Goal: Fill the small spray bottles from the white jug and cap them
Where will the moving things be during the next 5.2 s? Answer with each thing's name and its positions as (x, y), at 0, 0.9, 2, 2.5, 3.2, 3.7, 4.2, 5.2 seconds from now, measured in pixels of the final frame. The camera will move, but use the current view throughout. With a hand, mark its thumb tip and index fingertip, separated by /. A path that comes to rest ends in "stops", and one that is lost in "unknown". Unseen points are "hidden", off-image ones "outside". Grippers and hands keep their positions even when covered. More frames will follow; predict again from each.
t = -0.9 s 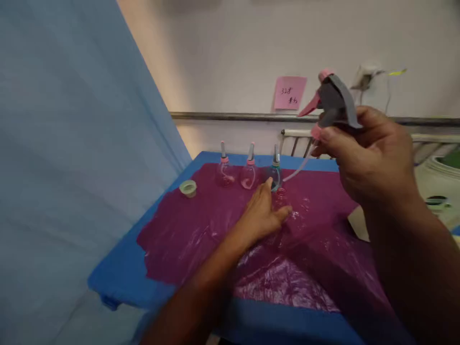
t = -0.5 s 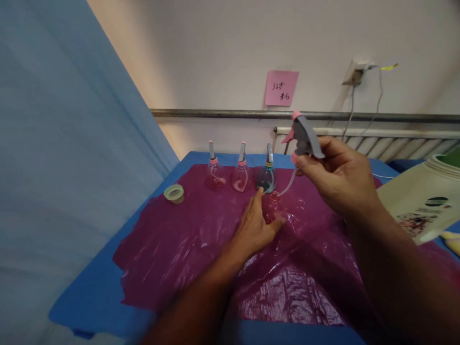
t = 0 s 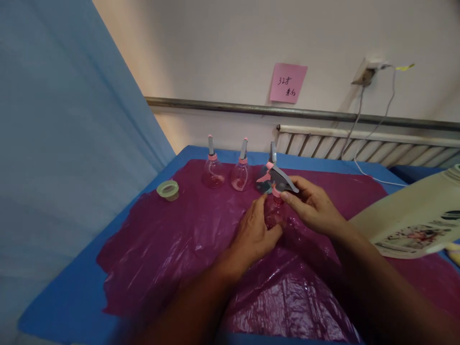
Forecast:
left hand: (281, 222)/(271, 194) (281, 221)/(266, 188) (279, 223)/(275, 188) (279, 224)/(272, 187) (279, 223)/(275, 188) stops
right hand: (280, 195)/(274, 185) (284, 200)/(274, 192) (285, 194)/(294, 190) (285, 197)/(286, 175) (278, 201)/(294, 182) (283, 200)/(290, 180) (277, 201)/(292, 189) (283, 202)/(288, 189)

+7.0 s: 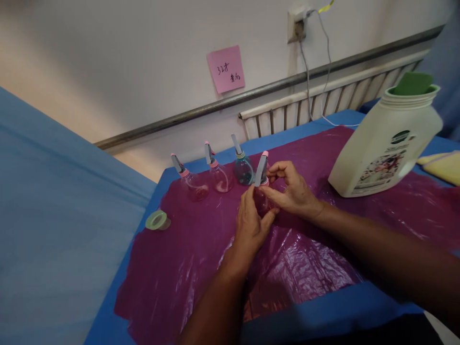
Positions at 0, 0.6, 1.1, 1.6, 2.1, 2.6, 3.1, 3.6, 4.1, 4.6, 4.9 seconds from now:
left hand: (274, 209)/(256, 184) (268, 204)/(252, 179) (263, 204)/(239, 180) (241, 203)/(243, 221) (239, 196)/(242, 223) (241, 193)/(240, 192) (241, 195)/(234, 189) (241, 203)/(231, 188) (238, 202)/(227, 185) (236, 193)/(228, 185) (216, 191)/(228, 187)
right hand: (262, 188)/(270, 172) (271, 195)/(264, 180) (283, 194)/(277, 181) (286, 200)/(283, 195) (288, 201)/(301, 208) (296, 196)/(292, 201) (294, 194)/(287, 186) (299, 187)/(291, 172) (293, 185)/(288, 163) (294, 170)/(290, 163) (320, 151)/(289, 164)

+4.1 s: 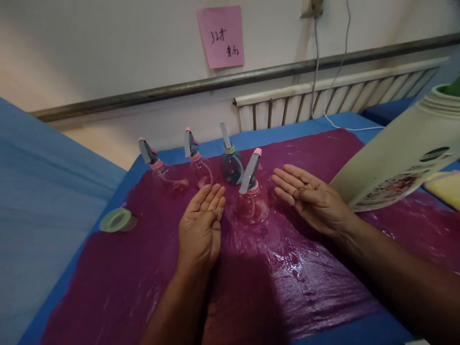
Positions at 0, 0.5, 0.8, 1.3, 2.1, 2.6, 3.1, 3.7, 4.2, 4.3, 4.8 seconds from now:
grey and pink trigger spray head: (251, 172) (251, 172) (251, 172) (251, 172) (251, 172) (251, 172) (251, 172) (256, 173) (259, 177) (259, 177) (259, 181)
clear pink spray bottle: (252, 205) (252, 205) (252, 205) (252, 205) (252, 205) (252, 205) (252, 205) (258, 207) (262, 211) stops
left hand: (221, 211)/(209, 188) (219, 199)/(210, 188) (195, 194)/(211, 190) (180, 191)/(202, 227) (190, 192)/(198, 231) (202, 200)/(208, 236) (201, 196)/(212, 227) (238, 208)/(239, 199) (247, 219)/(245, 203) (249, 219)/(247, 202) (247, 217)/(247, 214)
right hand: (290, 196)/(285, 169) (292, 178)/(288, 169) (324, 159)/(287, 170) (341, 154)/(284, 160) (345, 159)/(282, 159) (278, 200)/(286, 162) (276, 203)/(279, 166) (274, 214)/(264, 195) (281, 210)/(270, 192) stops

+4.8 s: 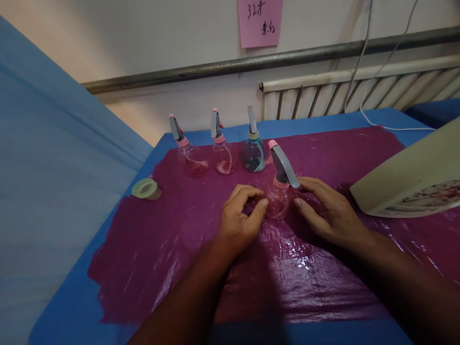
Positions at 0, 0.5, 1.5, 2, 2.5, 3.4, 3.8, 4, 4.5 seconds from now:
left hand: (263, 201)/(264, 197) (269, 203)/(267, 186) (265, 205)/(276, 200) (266, 211)/(281, 203) (271, 207)/(274, 192) (267, 211)/(279, 201) stops
right hand: (298, 202)/(290, 183) (293, 207)/(289, 187) (297, 208)/(289, 201) (298, 208)/(288, 198) (294, 206)/(289, 195) (295, 210)/(288, 200) stops

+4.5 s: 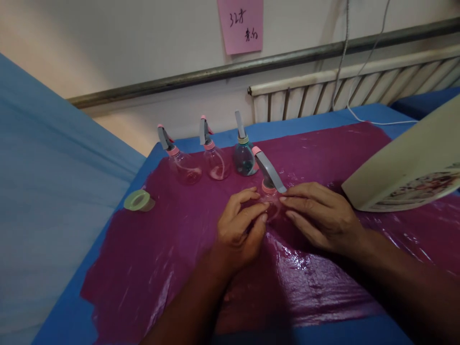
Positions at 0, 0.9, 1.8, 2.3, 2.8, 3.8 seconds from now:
grey and pink trigger spray head: (269, 171) (266, 173) (269, 179) stops
left hand: (261, 216)/(270, 208) (262, 212)/(263, 207) (267, 211)/(269, 191) (270, 211)/(271, 191) (271, 209)/(268, 190) (271, 213)/(267, 194)
right hand: (289, 214)/(280, 205) (286, 204)/(280, 196) (278, 210)/(270, 189) (277, 210)/(267, 188) (276, 211)/(273, 190) (279, 213)/(276, 195)

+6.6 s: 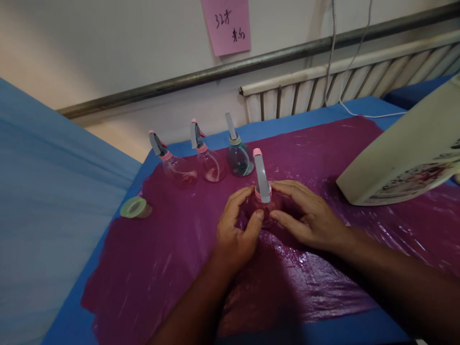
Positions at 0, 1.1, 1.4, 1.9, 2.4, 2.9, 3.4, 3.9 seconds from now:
grey and pink trigger spray head: (262, 175) (268, 183) (266, 179) (265, 179) (265, 178) (267, 178) (267, 172) (264, 167)
left hand: (257, 211)/(255, 191) (267, 216)/(248, 187) (268, 215)/(250, 184) (263, 214)/(256, 184) (264, 213)/(257, 185) (266, 214)/(255, 189) (273, 216)/(262, 189) (255, 205)/(250, 187)
right hand: (273, 214)/(267, 188) (275, 213)/(266, 188) (270, 220)/(267, 185) (269, 218)/(272, 176) (269, 217)/(269, 182) (271, 217)/(269, 189) (267, 210)/(268, 188) (276, 200)/(278, 184)

